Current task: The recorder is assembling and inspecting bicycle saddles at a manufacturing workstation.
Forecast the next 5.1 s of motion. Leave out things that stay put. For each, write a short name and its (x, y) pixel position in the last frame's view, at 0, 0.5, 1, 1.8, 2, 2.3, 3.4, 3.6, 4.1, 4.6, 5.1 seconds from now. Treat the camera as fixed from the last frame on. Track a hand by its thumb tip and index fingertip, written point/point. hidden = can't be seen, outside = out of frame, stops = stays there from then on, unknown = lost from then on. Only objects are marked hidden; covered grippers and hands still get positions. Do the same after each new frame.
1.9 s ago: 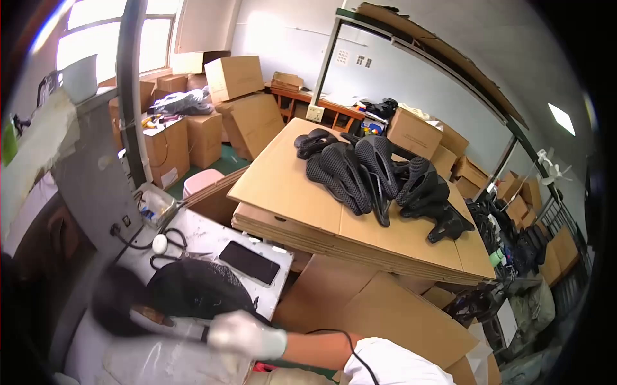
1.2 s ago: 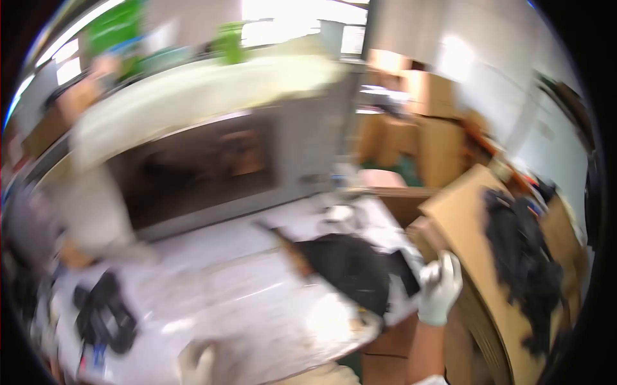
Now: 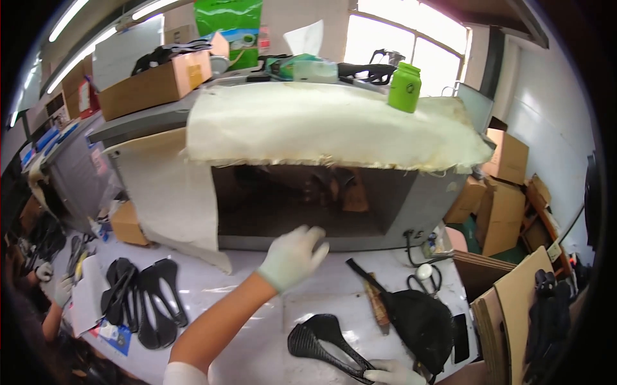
black honeycomb saddle pad: (330, 348) (391, 308) (333, 183) stops
black honeycomb saddle pad: (330, 185) (336, 199) (276, 354) (276, 354) (276, 354) (276, 354) (276, 354) (276, 354) (255, 384) outside outside
black saddle base shell: hidden hidden hidden (318, 175) (276, 192) (292, 220) (337, 379) (336, 379) outside outside outside
black saddle base shell: hidden hidden hidden hidden outside (146, 384) (268, 210) (267, 192) stops
left hand: (325, 246)/(319, 238) (330, 225)/(318, 199) outside/(225, 375) (260, 382)/(249, 370) outside outside (250, 219)/(262, 222) (245, 281)/(256, 273) outside/(250, 380) outside/(287, 371) outside/(295, 375)
right hand: (365, 374)/(353, 374) (447, 316)/(432, 316) (357, 189)/(351, 190) (315, 181)/(311, 182) (303, 198)/(300, 197) (342, 235)/(332, 232) (344, 381)/(361, 358) (343, 384)/(358, 362) outside/(326, 382) outside/(322, 372) outside/(324, 377)

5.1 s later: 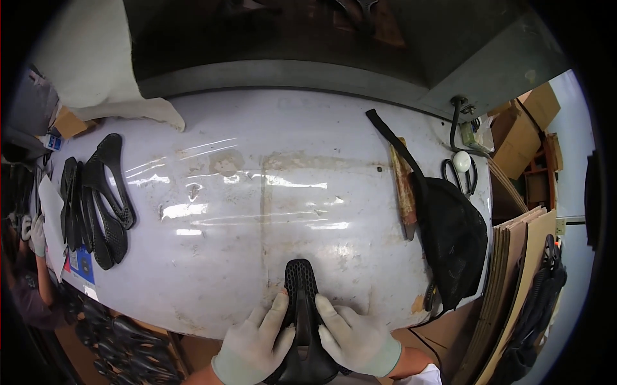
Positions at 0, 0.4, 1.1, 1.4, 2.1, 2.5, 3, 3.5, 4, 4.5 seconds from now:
black honeycomb saddle pad: (305, 322) (302, 325) (301, 330) (306, 336) (308, 333) (309, 334) (306, 333) (298, 334) (297, 332) (295, 330)
left hand: (290, 331)/(282, 292) (289, 336)/(286, 297) (297, 318)/(302, 274) (292, 311)/(299, 272) (295, 306)/(299, 271) (296, 308)/(305, 274) (292, 315)/(297, 277) outside/(283, 362) outside/(285, 367) (276, 370)/(281, 360)
right hand: (322, 331)/(321, 298) (316, 342)/(321, 304) (309, 331)/(317, 296) outside/(317, 360) outside/(316, 369) (321, 375)/(309, 363) (327, 372)/(316, 360) (330, 367)/(319, 358) (330, 364)/(320, 357) (326, 368)/(318, 360)

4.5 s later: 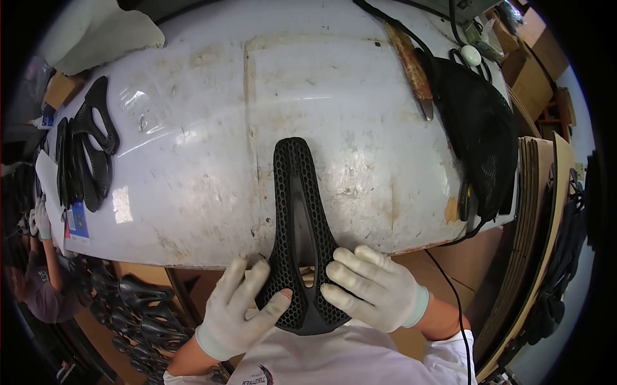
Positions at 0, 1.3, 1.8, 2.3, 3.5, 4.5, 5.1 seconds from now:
black honeycomb saddle pad: (303, 248) (295, 297) (297, 312) (287, 300) (279, 325) (245, 329) (263, 319)
black saddle base shell: (305, 248) (296, 301) (297, 315) (289, 303) (275, 305) (243, 311) (251, 306)
left hand: (282, 308)/(285, 292) (288, 299)/(272, 258) (298, 328)/(291, 280) (281, 307)/(280, 292) (282, 340)/(285, 316) (200, 343)/(205, 310) (167, 334)/(199, 303)
right hand: (345, 301)/(333, 287) (356, 360)/(334, 336) (302, 327)/(295, 273) (299, 328)/(289, 265) (278, 375)/(306, 340) (310, 341)/(341, 318) (350, 325)/(363, 295)

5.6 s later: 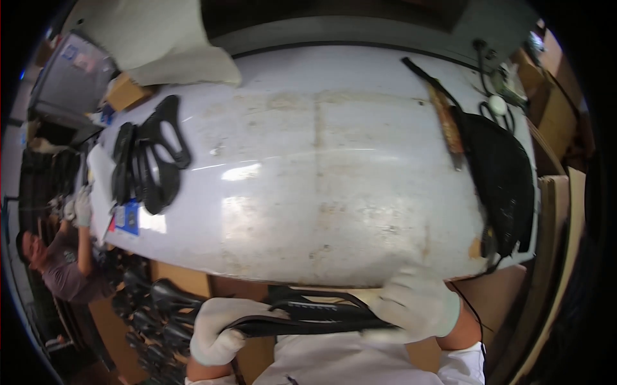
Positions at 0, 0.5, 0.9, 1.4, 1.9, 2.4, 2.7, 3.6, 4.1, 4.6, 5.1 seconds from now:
black honeycomb saddle pad: (299, 327) (313, 325) (328, 312) (315, 316) (318, 313) (319, 313) (317, 309) (311, 294) (312, 302) (348, 231) (326, 245)
black saddle base shell: (304, 308) (324, 291) (336, 276) (321, 281) (322, 278) (322, 278) (320, 275) (325, 267) (322, 268) (347, 244) (325, 258)
left hand: (246, 342)/(274, 313) (292, 353)/(288, 311) (321, 339)/(315, 298) (286, 332)/(294, 310) (293, 326)/(290, 304) (299, 322)/(283, 309) (306, 308)/(275, 304) (314, 303)/(277, 285) (320, 309)/(298, 292) (337, 328)/(318, 242) (346, 326)/(320, 245)
right hand: (360, 335)/(378, 307) (347, 328)/(370, 296) (349, 315)/(385, 289) (336, 328)/(385, 304) (334, 325)/(381, 302) (331, 325)/(379, 301) (324, 324)/(371, 293) (332, 304)/(379, 281) (325, 310)/(378, 284) (382, 267)/(361, 247) (370, 271)/(334, 248)

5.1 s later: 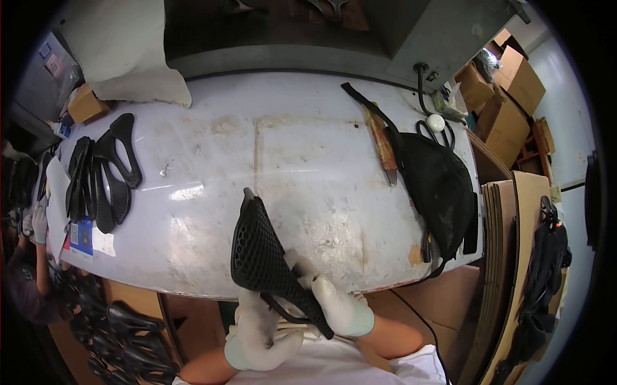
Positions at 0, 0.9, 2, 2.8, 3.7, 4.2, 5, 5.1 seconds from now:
black honeycomb saddle pad: (268, 260) (272, 325) (294, 299) (317, 309) (308, 316) (332, 314) (286, 300) (292, 313)
black saddle base shell: (268, 272) (271, 321) (278, 283) (292, 285) (289, 287) (298, 287) (287, 304) (293, 317)
left hand: (296, 336)/(262, 260) (269, 348)/(281, 323) (294, 324)/(287, 295) (305, 330)/(304, 303) (306, 334)/(301, 307) (308, 335)/(297, 310) (279, 324)/(290, 312) (270, 337)/(290, 323)
right hand: (311, 282)/(277, 264) (309, 330)/(306, 317) (299, 313)/(305, 274) (313, 317)/(321, 293) (308, 326)/(316, 295) (325, 329)/(327, 304) (322, 304)/(321, 261) (336, 314)/(317, 280)

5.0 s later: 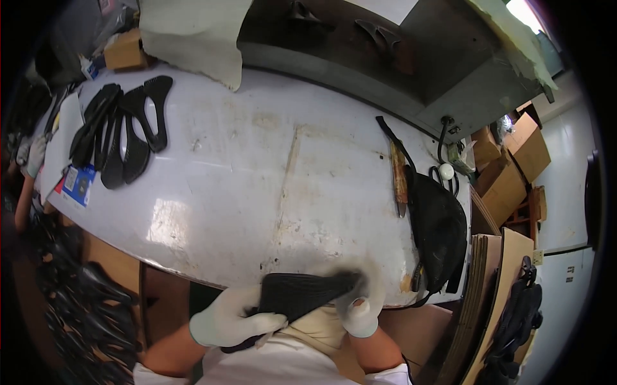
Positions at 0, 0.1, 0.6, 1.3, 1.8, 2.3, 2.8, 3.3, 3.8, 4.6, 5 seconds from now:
black honeycomb saddle pad: (294, 300) (297, 314) (298, 331) (299, 325) (301, 328) (300, 332) (304, 333) (301, 331) (355, 299) (365, 202) (537, 315)
black saddle base shell: (294, 304) (296, 318) (298, 327) (299, 316) (305, 322) (304, 325) (307, 326) (302, 325) (351, 299) (361, 203) (535, 316)
left hand: (282, 323)/(292, 314) (272, 334)/(288, 324) (299, 329)/(291, 314) (292, 319)/(280, 291) (299, 340)/(291, 305) (300, 339)/(293, 318) (303, 331)/(291, 323) (274, 330)/(276, 316) (329, 344)/(337, 332) (265, 210)/(284, 166) (258, 212)/(274, 188)
right hand: (334, 308)/(333, 270) (346, 318)/(324, 287) (307, 330)/(309, 318) (312, 299)/(310, 293) (316, 330)/(316, 299) (313, 330)/(319, 311) (322, 321)/(319, 308) (349, 310)/(308, 303) (394, 282)/(338, 283) (381, 281)/(377, 257) (526, 333)/(520, 324)

